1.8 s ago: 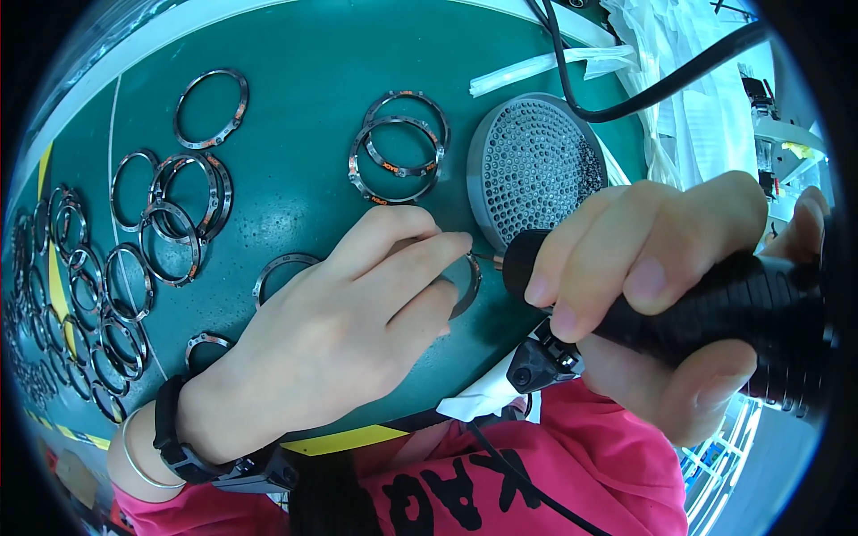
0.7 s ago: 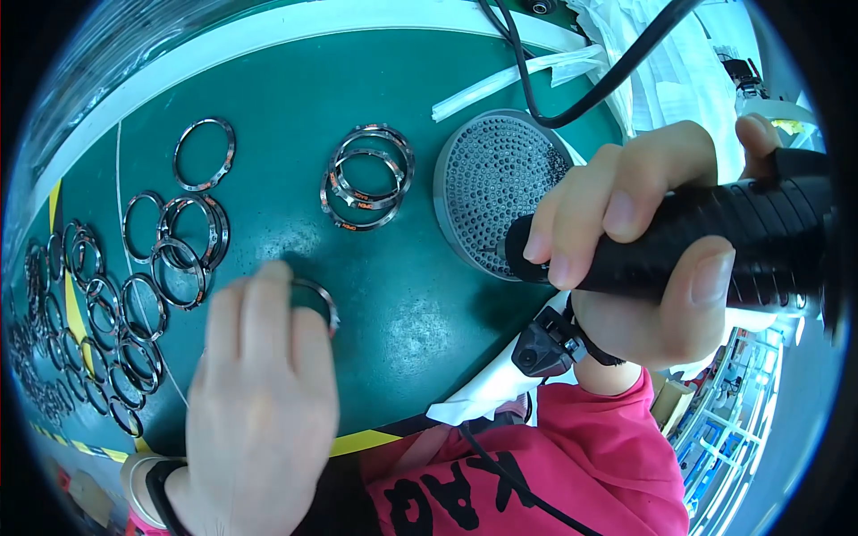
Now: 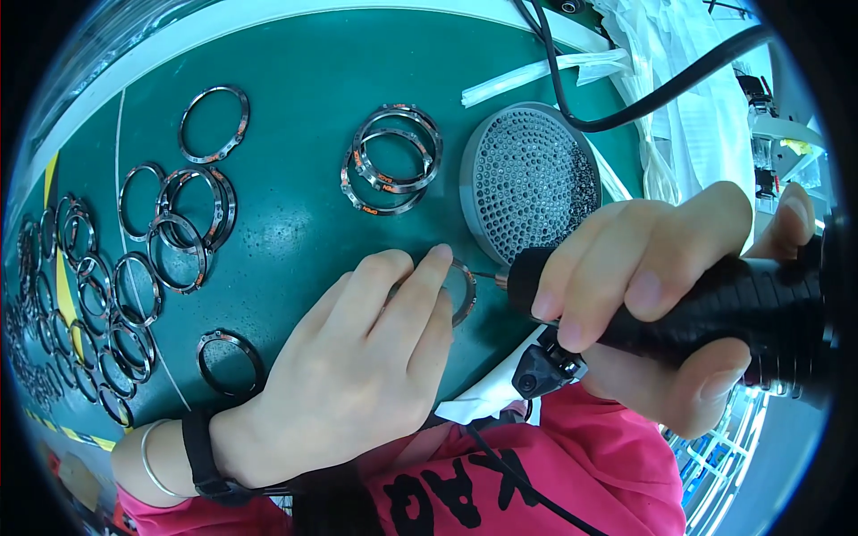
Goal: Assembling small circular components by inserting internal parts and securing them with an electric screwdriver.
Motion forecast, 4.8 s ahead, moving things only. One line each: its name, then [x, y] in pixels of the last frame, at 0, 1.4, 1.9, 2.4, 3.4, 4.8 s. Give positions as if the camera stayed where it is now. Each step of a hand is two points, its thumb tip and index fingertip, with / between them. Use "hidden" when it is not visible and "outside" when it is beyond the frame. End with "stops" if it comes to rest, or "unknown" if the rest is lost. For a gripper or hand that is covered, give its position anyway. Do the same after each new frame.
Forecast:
black electric screwdriver: [684, 311] [734, 297] [734, 325] [708, 351] [766, 238] [758, 235]
dark metal ring with orange marks: [434, 289] [449, 301] [455, 301] [457, 301] hidden [473, 296]
left hand: [416, 347]/[430, 300] [422, 353]/[470, 317] [430, 353]/[467, 320] [435, 352]/[471, 316] [548, 231]/[563, 222] [492, 248]/[500, 235]

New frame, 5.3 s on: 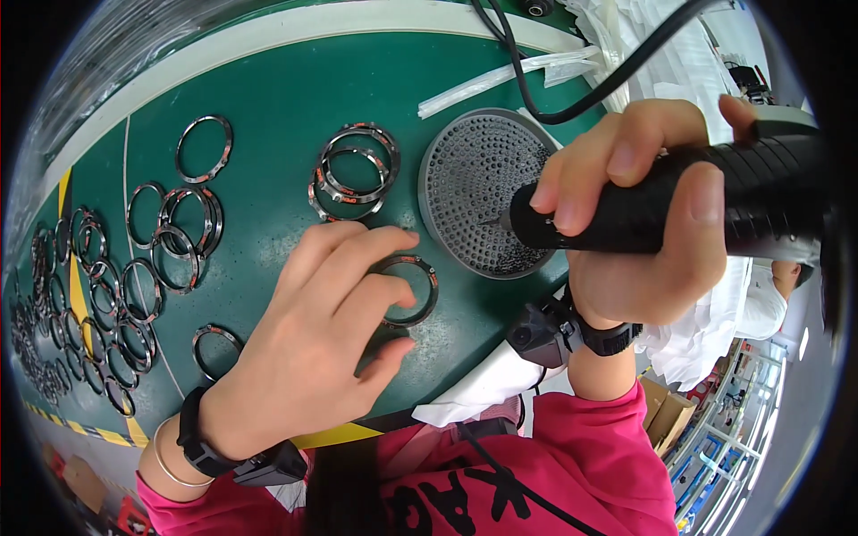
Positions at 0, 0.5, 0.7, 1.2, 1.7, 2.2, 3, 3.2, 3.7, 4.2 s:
black electric screwdriver: [670, 204] [608, 266] [575, 261] [665, 241] [657, 219] [597, 286] [664, 215] [659, 217] [655, 215] [629, 290]
left hand: [389, 343]/[402, 303] [388, 330]/[397, 307] [392, 331]/[401, 307] [399, 352]/[397, 280] [389, 336]/[426, 302] [402, 333]/[420, 295] unknown
right hand: [726, 187]/[713, 56] [737, 330]/[723, 72] [654, 308]/[651, 24] [777, 283]/[765, 101] [754, 245]/[750, 108] [710, 383]/[726, 61] [758, 244]/[756, 99] [765, 261]/[767, 111] [742, 238]/[737, 92] [742, 401]/[764, 94]

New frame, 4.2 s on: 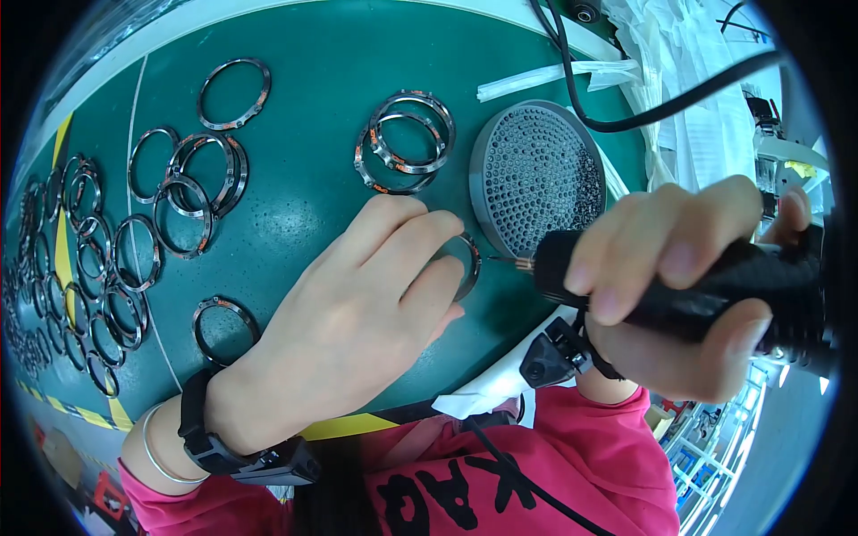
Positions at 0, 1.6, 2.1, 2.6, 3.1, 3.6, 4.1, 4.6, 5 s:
black electric screwdriver: [690, 292] [731, 220] [751, 224] [755, 229] [762, 255] [758, 262] [747, 259] [723, 256] [709, 270]
dark metal ring with orange marks: [413, 131] [423, 116] [428, 114] hidden hidden hidden hidden hidden hidden
dark metal ring with orange marks: [397, 154] [419, 121] [427, 118] hidden hidden hidden hidden hidden hidden
dark metal ring with orange marks: [410, 135] [423, 120] [428, 117] hidden hidden hidden hidden hidden hidden
dark metal ring with orange marks: [440, 265] [418, 117] [430, 111] stops
dark metal ring with orange marks: [233, 94] [233, 94] [233, 94] [263, 132] [438, 223] [436, 253] [453, 262] [444, 268] [440, 269]
dark metal ring with orange marks: [201, 173] [201, 173] [201, 173] [231, 211] [308, 226] [305, 234] stops
dark metal ring with orange marks: [154, 165] [154, 165] [154, 165] [184, 200] hidden hidden hidden hidden hidden
left hand: [438, 320]/[455, 277] [394, 157]/[403, 133] [420, 166]/[455, 96] [309, 315]/[287, 194] [419, 287]/[435, 239] [422, 316]/[435, 269] [436, 318]/[440, 291] [424, 327]/[440, 291] [423, 331]/[446, 289]
right hand: [771, 386]/[807, 160] [761, 228]/[762, 128] [753, 223]/[753, 125] [755, 227]/[756, 131] [744, 267]/[739, 130] [776, 297]/[775, 155] [774, 316]/[784, 166] [744, 329]/[766, 167] [729, 349]/[773, 175]

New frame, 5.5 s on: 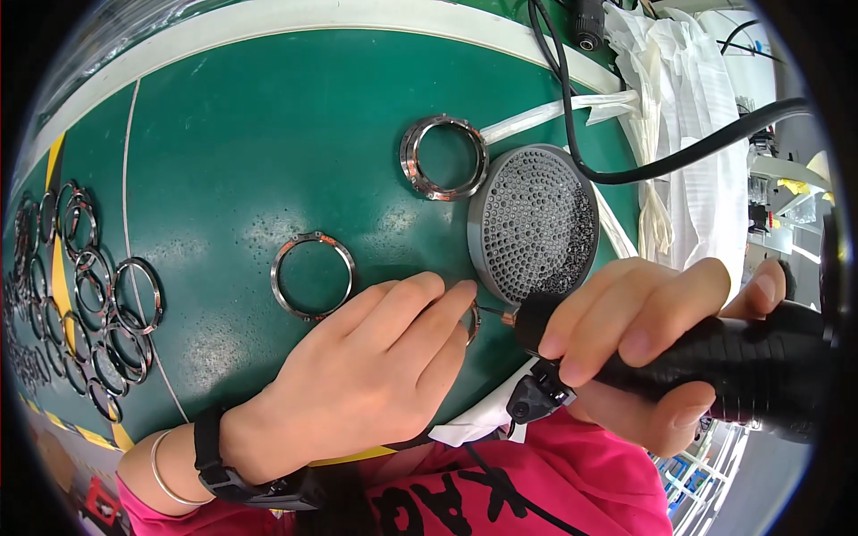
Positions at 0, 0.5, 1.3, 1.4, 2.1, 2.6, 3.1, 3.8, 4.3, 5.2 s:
black electric screwdriver: [684, 359] [678, 369] [707, 337] [698, 306] [680, 360] [646, 375] [685, 305] [699, 337] [658, 374] [691, 295]
left hand: [426, 367]/[453, 329] [441, 362]/[462, 327] [436, 369]/[455, 330] [429, 374]/[446, 335] [421, 364]/[455, 327] [422, 370]/[451, 323] [428, 369]/[433, 334] [420, 364]/[450, 326] [424, 363]/[449, 325] [416, 352]/[436, 321]
right hand: [691, 443]/[767, 276] [654, 468]/[759, 295] [747, 414]/[808, 249] [759, 370]/[798, 218] [690, 461]/[790, 250] [635, 506]/[771, 285] [758, 352]/[779, 184] [748, 390]/[779, 222] [658, 457]/[767, 270] [758, 348]/[786, 214]

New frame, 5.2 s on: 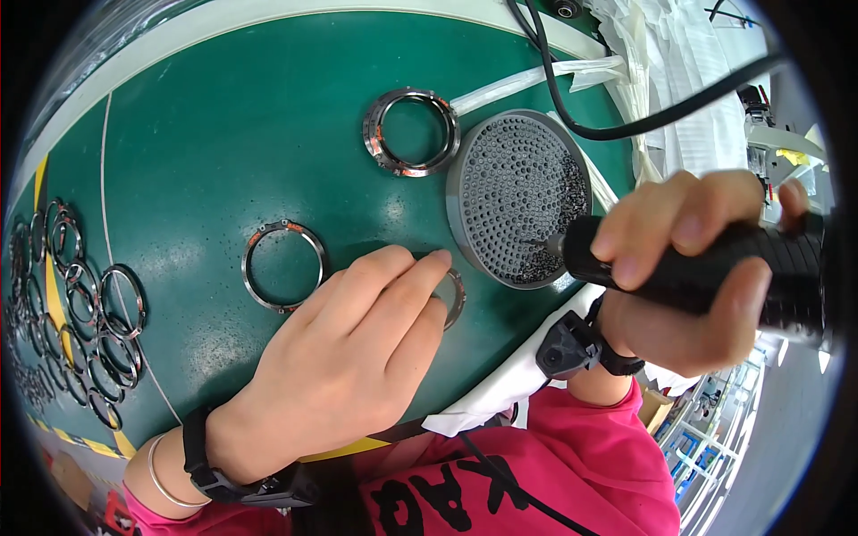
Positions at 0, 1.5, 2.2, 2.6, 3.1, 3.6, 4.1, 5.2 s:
black electric screwdriver: [697, 268] [677, 347] [669, 348] [675, 339] [673, 337] [663, 357] [650, 379] [725, 305]
left hand: [406, 340]/[424, 307] [421, 345]/[438, 303] [412, 343]/[449, 308] [413, 346]/[453, 309] [413, 346]/[442, 309] [414, 346]/[439, 310] [414, 346]/[439, 311] [453, 371]/[460, 378]
right hand: [772, 328]/[795, 178] [682, 459]/[792, 228] [670, 461]/[784, 269] [717, 437]/[784, 205] [715, 432]/[786, 214] unknown

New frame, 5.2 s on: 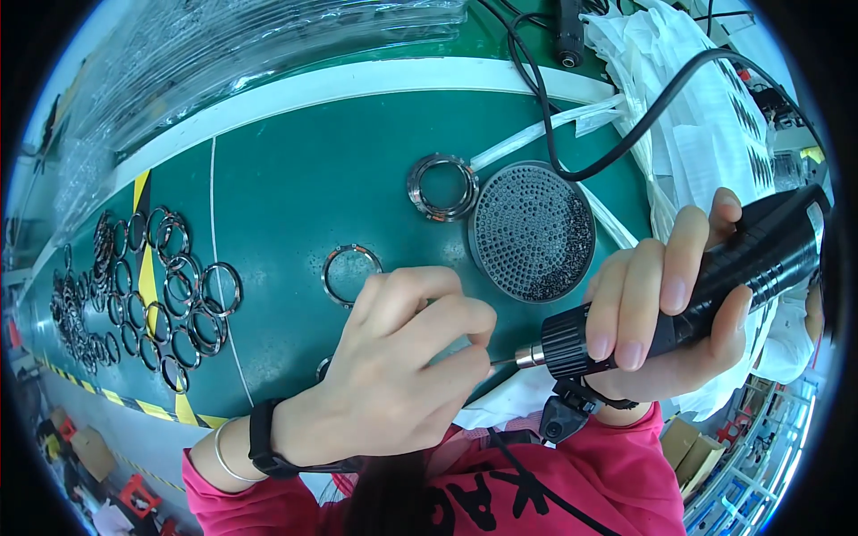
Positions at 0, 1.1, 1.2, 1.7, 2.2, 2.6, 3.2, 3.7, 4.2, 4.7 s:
black electric screwdriver: [684, 297] [652, 298] [650, 299] [632, 350] [560, 347] [571, 348] [607, 298] [568, 340] [558, 340] [599, 293]
dark metal ring with orange marks: hidden [433, 320] [433, 320] [454, 333] [455, 331] [454, 331] [466, 336] [464, 333] [460, 333] [448, 332]
dark metal ring with orange marks: hidden [422, 345] [422, 343] [408, 331] stops
left hand: [466, 366]/[466, 366] [442, 359]/[440, 347] [442, 355]/[438, 346] [459, 362]/[460, 342] [456, 366]/[459, 343] [456, 366]/[458, 344] [472, 361]/[474, 340] [472, 362]/[473, 341] [476, 354]/[469, 323] [465, 349]/[453, 329]
right hand: [757, 298]/[719, 169] [648, 318]/[698, 150] [648, 318]/[698, 150] [687, 432]/[756, 236] [549, 399]/[618, 196] [637, 429]/[673, 225] [688, 345]/[701, 148] [618, 434]/[680, 185] [612, 430]/[634, 195] [699, 358]/[693, 155]

